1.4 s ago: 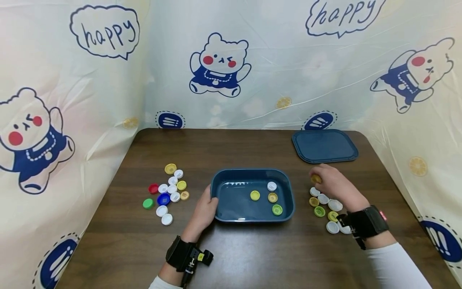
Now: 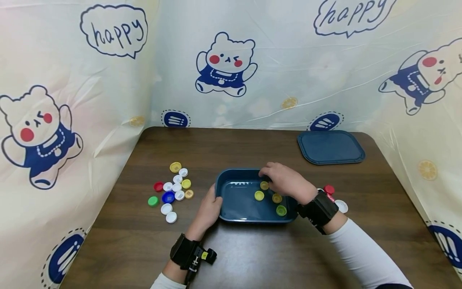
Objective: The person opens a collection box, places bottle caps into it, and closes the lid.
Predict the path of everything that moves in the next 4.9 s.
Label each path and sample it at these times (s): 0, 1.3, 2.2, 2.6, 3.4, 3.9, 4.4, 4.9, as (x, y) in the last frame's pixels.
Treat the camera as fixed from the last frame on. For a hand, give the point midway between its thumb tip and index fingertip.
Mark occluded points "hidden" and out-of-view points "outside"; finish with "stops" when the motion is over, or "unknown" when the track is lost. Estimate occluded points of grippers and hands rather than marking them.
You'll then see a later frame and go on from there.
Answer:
red bottle cap: (329, 189) (329, 189) (330, 187) (329, 187) (324, 179) (302, 175) (275, 187) (268, 194)
right hand: (257, 182) (313, 182) (319, 189) (319, 191) (314, 183) (293, 179) (267, 189) (260, 193)

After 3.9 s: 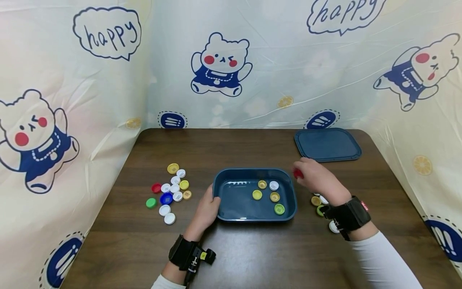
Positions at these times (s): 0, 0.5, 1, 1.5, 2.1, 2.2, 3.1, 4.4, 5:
red bottle cap: (298, 173) (272, 186) (265, 193) stops
large white bottle cap: (338, 204) (338, 204) (338, 204) (338, 204) (338, 204) (338, 204) (337, 202) (318, 182) (283, 186)
right hand: (290, 177) (264, 188) (257, 192) (261, 189) (304, 185) (310, 187) (325, 201) (305, 183) (272, 189)

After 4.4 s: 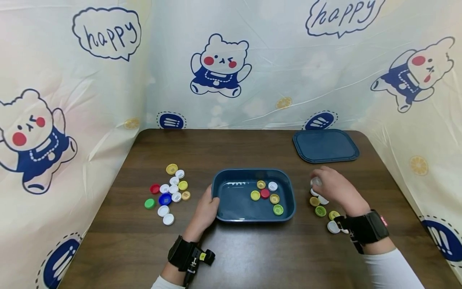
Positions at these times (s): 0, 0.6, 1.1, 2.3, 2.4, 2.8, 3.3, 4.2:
large white bottle cap: (316, 182) (282, 187) (267, 199) (266, 205) stops
right hand: (304, 183) (271, 189) (256, 202) (286, 182) (294, 183) (307, 188) stops

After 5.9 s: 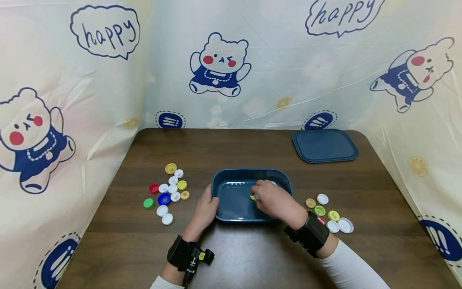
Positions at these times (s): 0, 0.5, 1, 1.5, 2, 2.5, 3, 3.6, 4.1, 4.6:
small white bottle cap: (256, 197) (255, 207) stops
small white bottle cap: (323, 199) (323, 199) (323, 199) (323, 199) (323, 199) (323, 199) (323, 197) (325, 195) (311, 186) (285, 181)
right hand: (247, 199) (240, 198) (242, 195) (268, 183) (304, 183) (313, 191) (312, 197) (315, 197) (301, 187) (276, 183)

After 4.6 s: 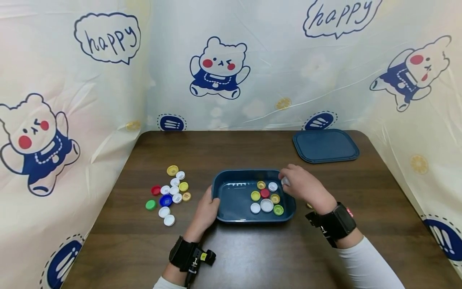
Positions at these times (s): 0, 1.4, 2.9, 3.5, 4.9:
small white bottle cap: (285, 181) (260, 184) stops
gold bottle cap: (310, 206) hidden (312, 203) (313, 202) (285, 182)
right hand: (276, 184) (257, 184) (302, 204) (303, 205) (274, 184)

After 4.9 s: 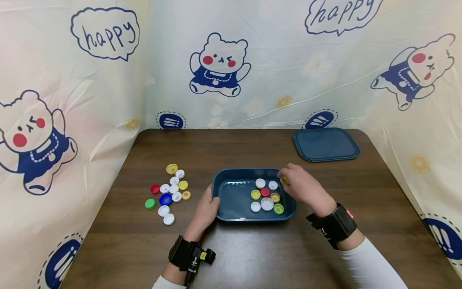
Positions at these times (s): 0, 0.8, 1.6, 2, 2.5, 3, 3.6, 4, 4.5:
gold bottle cap: (285, 181) (277, 183) (273, 185) stops
lime green bottle cap: hidden hidden (320, 210) (320, 210) (321, 210) (322, 210) (320, 201) (306, 188) (278, 184)
right hand: (275, 183) (268, 186) (278, 179) (301, 183) (306, 198) (308, 210) (309, 204) (295, 189) (267, 187)

